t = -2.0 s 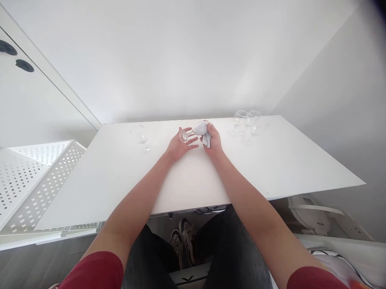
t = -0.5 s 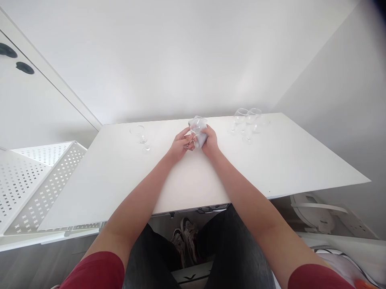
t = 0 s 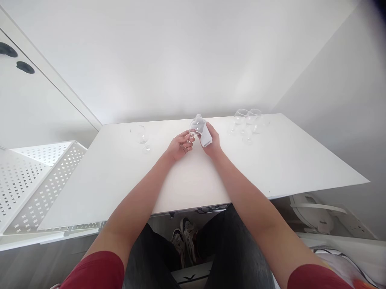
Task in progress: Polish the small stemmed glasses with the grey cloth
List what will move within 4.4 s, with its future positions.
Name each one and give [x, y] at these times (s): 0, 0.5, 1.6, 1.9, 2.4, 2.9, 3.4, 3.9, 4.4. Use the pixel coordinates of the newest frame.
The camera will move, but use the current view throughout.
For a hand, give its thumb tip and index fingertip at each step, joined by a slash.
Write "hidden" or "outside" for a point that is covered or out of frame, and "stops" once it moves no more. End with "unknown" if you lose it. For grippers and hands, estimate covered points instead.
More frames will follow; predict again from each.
small clear stemmed glass: [195, 129] [191, 130] [194, 134] [194, 135] [194, 131] [199, 122] [187, 134] [188, 136] [184, 131]
grey cloth: [203, 132] [198, 125] [197, 129] [195, 129] [192, 127] [195, 132] [193, 135] [193, 140] [187, 142]
left hand: [193, 137]/[196, 133] [189, 135]/[191, 134] [195, 141]/[194, 137] [196, 142]/[193, 134] [196, 135]/[194, 133] [186, 128]/[189, 127] [190, 130]/[188, 125] [188, 129]/[192, 127] [180, 125]/[185, 125]
right hand: [208, 121]/[200, 122] [208, 124]/[200, 125] [197, 128]/[195, 129] [199, 128]/[194, 132] [200, 124]/[194, 130] [199, 125]/[194, 128] [183, 143]/[187, 134] [192, 134]/[187, 134] [186, 136]/[184, 138]

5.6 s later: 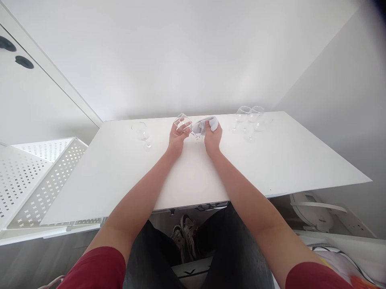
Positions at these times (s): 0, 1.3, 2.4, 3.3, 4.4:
small clear stemmed glass: [185, 127] [180, 129] [188, 130] [237, 131] [235, 129]
grey cloth: [205, 125] [197, 132] [189, 146] [235, 147] [142, 142]
left hand: [190, 129]/[184, 119] [192, 130]/[186, 130] [195, 135]/[190, 128] [193, 130]/[196, 132] [177, 124]/[179, 130]
right hand: [205, 122]/[204, 125] [190, 132]/[194, 130] [192, 151]/[187, 148] [234, 148]/[234, 139] [145, 145]/[134, 128]

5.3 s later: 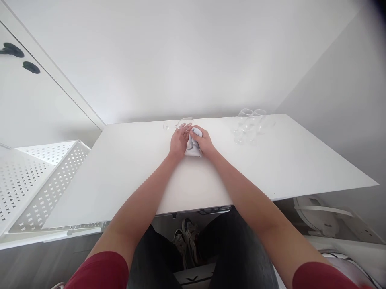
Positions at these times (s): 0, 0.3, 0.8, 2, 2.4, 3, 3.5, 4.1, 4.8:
grey cloth: [194, 143] [200, 138] [198, 139] [190, 132] [187, 130] [187, 133] stops
right hand: [190, 131]/[188, 131] [204, 122]/[200, 124] [199, 125]/[201, 128] [194, 127]/[191, 131] [187, 135]/[186, 128] [185, 138]/[183, 125] [186, 135]/[183, 127] stops

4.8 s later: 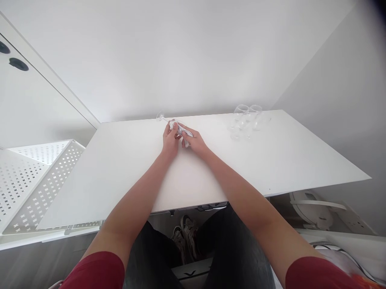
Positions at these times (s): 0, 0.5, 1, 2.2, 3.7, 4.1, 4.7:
small clear stemmed glass: [174, 125] [175, 126] [178, 125] [197, 130] [187, 123] [186, 124] [187, 127]
grey cloth: [183, 131] [185, 130] [187, 129] [205, 127] [210, 127] [203, 132] [200, 126]
left hand: [177, 123]/[178, 122] [178, 123]/[181, 125] [179, 124]/[182, 127] [197, 134]/[200, 134] [186, 126]/[189, 120] [187, 127]/[187, 121] [189, 129]/[186, 123]
right hand: [182, 131]/[178, 125] [185, 129]/[181, 125] [186, 128]/[183, 126] [215, 116]/[210, 123] [205, 121]/[206, 123] [206, 126]/[208, 121] [209, 117]/[212, 122]

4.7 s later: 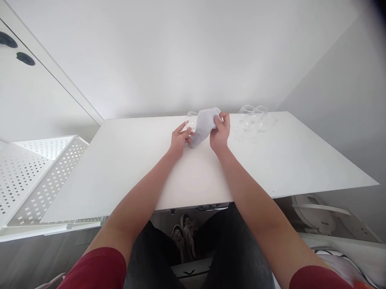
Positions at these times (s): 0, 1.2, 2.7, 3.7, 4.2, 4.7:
small clear stemmed glass: [191, 125] [195, 125] [194, 119] [193, 119] [200, 128] [204, 131]
grey cloth: [204, 125] [201, 129] [193, 128] [193, 131] [199, 124] [208, 124]
left hand: [193, 128]/[190, 122] [195, 128]/[193, 127] [194, 129]/[190, 138] [195, 127]/[194, 135] [197, 136]/[195, 143] [201, 135]/[198, 145]
right hand: [214, 116]/[217, 121] [214, 118]/[206, 121] [192, 128]/[190, 113] [194, 124]/[194, 126] [201, 121]/[202, 118] [211, 116]/[205, 119]

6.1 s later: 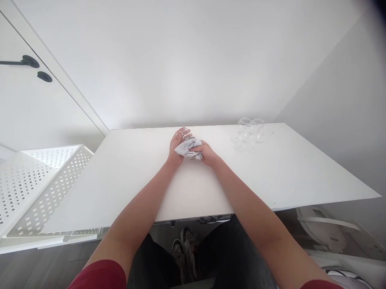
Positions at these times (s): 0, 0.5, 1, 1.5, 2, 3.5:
grey cloth: [189, 148] [191, 147] [188, 146] [190, 145] [207, 143] [198, 152]
left hand: [178, 131]/[185, 129] [176, 131]/[181, 129] [179, 131]/[184, 129] [183, 133]/[186, 128] [185, 134]/[183, 127] [196, 143]/[189, 130]
right hand: [189, 148]/[187, 145] [195, 139]/[193, 140] [185, 146]/[189, 147] [186, 146]/[189, 145] [210, 131]/[209, 138] [197, 139]/[198, 141]

